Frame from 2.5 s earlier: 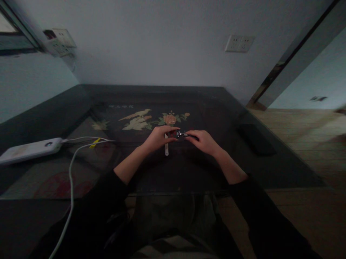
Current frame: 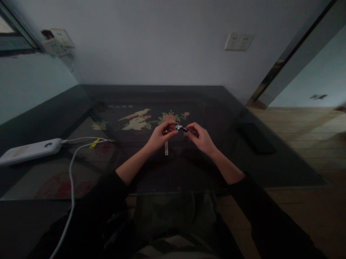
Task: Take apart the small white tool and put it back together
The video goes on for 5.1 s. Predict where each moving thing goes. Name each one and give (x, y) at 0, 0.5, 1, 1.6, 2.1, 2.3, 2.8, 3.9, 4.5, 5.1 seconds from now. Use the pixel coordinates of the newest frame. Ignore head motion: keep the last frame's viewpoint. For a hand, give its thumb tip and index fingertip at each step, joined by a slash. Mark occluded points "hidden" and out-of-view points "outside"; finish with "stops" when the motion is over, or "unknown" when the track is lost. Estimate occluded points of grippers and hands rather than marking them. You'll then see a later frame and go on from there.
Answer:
black and silver razor: (185, 130) (207, 121) (211, 130) (207, 136) (207, 136) (205, 137) (202, 136) hidden (200, 132) (200, 132)
small clear plastic blade case: hidden (188, 134) (188, 134) (188, 134) (188, 134) (188, 134) (188, 134) (186, 137) (182, 142) (182, 145)
small razor blade cartridge: hidden (188, 132) (188, 132) (188, 132) (188, 132) (188, 132) (188, 132) (185, 135) (182, 141) hidden
left hand: (177, 132)/(178, 125) (173, 128)/(176, 125) (173, 130)/(176, 128) (174, 133)/(178, 131) (174, 133)/(179, 133) (175, 133)/(179, 133) (175, 133)/(179, 133) (177, 138)/(180, 138) (176, 142)/(179, 139) (178, 143)/(180, 140)
right hand: (183, 133)/(185, 131) (204, 118)/(202, 118) (208, 128)/(209, 127) (206, 133)/(207, 133) (205, 133)/(206, 133) (203, 134)/(205, 133) (201, 133)/(202, 132) (184, 141)/(185, 135) (179, 148)/(181, 139) (182, 140)/(183, 141)

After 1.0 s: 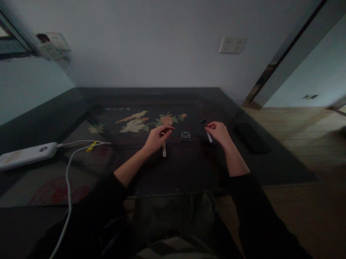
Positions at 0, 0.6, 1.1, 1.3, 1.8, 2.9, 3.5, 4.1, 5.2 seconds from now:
black and silver razor: (207, 131) (204, 137) (204, 137) (202, 138) (199, 137) hidden (196, 133) stops
small clear plastic blade case: (185, 135) (185, 135) (185, 135) (185, 135) (185, 135) (183, 138) (179, 144) stops
small razor blade cartridge: (185, 133) (185, 133) (185, 133) (185, 133) (185, 133) (182, 136) (179, 142) hidden (179, 136)
left hand: (170, 132)/(174, 130) (171, 134)/(176, 133) (172, 135)/(176, 134) (172, 134)/(176, 134) (172, 135)/(176, 135) (174, 139)/(178, 139) (174, 144)/(177, 141) (175, 144)/(177, 142) (177, 138)/(177, 137)
right hand: (205, 129)/(206, 128) (203, 134)/(204, 133) (202, 134)/(204, 134) (201, 134)/(202, 134) (198, 134)/(199, 133) (182, 143)/(183, 136) (177, 149)/(178, 141) (180, 141)/(180, 142) (178, 133)/(181, 135)

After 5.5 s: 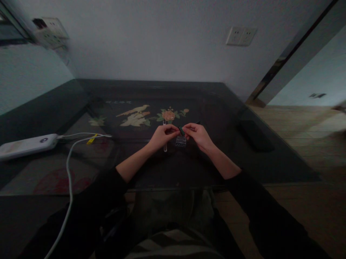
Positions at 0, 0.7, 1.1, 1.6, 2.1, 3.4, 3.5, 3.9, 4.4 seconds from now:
small razor blade cartridge: (181, 131) (179, 130) (181, 132) (180, 129) (178, 132) (180, 138) stops
left hand: (180, 133)/(179, 133) (179, 125)/(180, 133) (179, 127)/(183, 138) (181, 134)/(179, 128) (181, 138)/(177, 128) (177, 138)/(180, 138) stops
right hand: (180, 128)/(182, 129) (180, 129)/(182, 131) (181, 130)/(182, 131) (184, 124)/(185, 128) (178, 130)/(181, 133) (180, 140)/(182, 140) stops

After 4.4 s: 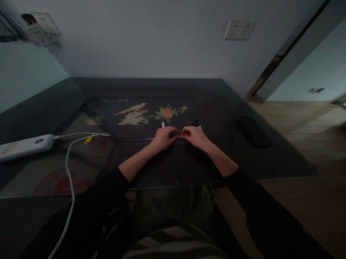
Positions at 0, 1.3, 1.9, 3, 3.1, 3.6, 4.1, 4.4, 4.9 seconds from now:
small clear plastic blade case: (180, 139) (180, 139) (180, 139) (179, 137) (179, 137) (179, 137) (181, 137) (185, 131) (208, 128)
left hand: (176, 137)/(179, 134) (176, 137)/(179, 134) (176, 138)/(179, 134) (180, 144)/(181, 133) (180, 144)/(181, 133) (178, 145)/(180, 132) (167, 132)/(172, 126) (164, 128)/(166, 127) (164, 131)/(164, 129)
right hand: (179, 137)/(182, 137) (179, 137)/(181, 137) (181, 135)/(182, 135) (199, 129)/(199, 127) (198, 130)/(198, 128) (195, 126)/(198, 126) (176, 145)/(175, 135) (182, 136)/(181, 128) (206, 132)/(207, 125)

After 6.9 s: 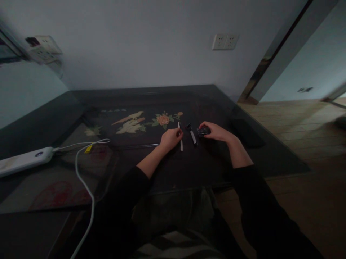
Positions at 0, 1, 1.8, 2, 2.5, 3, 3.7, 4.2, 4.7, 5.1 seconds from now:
left hand: (181, 135)/(182, 135) (184, 144)/(183, 136) (184, 144)/(183, 136) (184, 144)/(183, 136) (178, 130)/(179, 129) (173, 137)/(179, 127) (182, 157)/(190, 162) (180, 153)/(188, 156) stops
right hand: (205, 136)/(200, 130) (206, 136)/(200, 131) (205, 136)/(198, 130) (206, 137)/(198, 130) (207, 130)/(198, 123) (156, 155)/(149, 132) (160, 166)/(154, 162) stops

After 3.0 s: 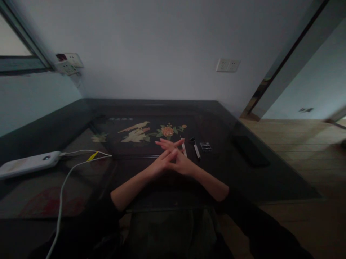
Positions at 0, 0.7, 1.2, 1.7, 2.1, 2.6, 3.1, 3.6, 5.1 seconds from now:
left hand: (177, 150)/(184, 140) (185, 171)/(193, 177) (183, 167)/(191, 170) (183, 168)/(192, 169) stops
right hand: (160, 167)/(155, 144) (163, 179)/(157, 174) stops

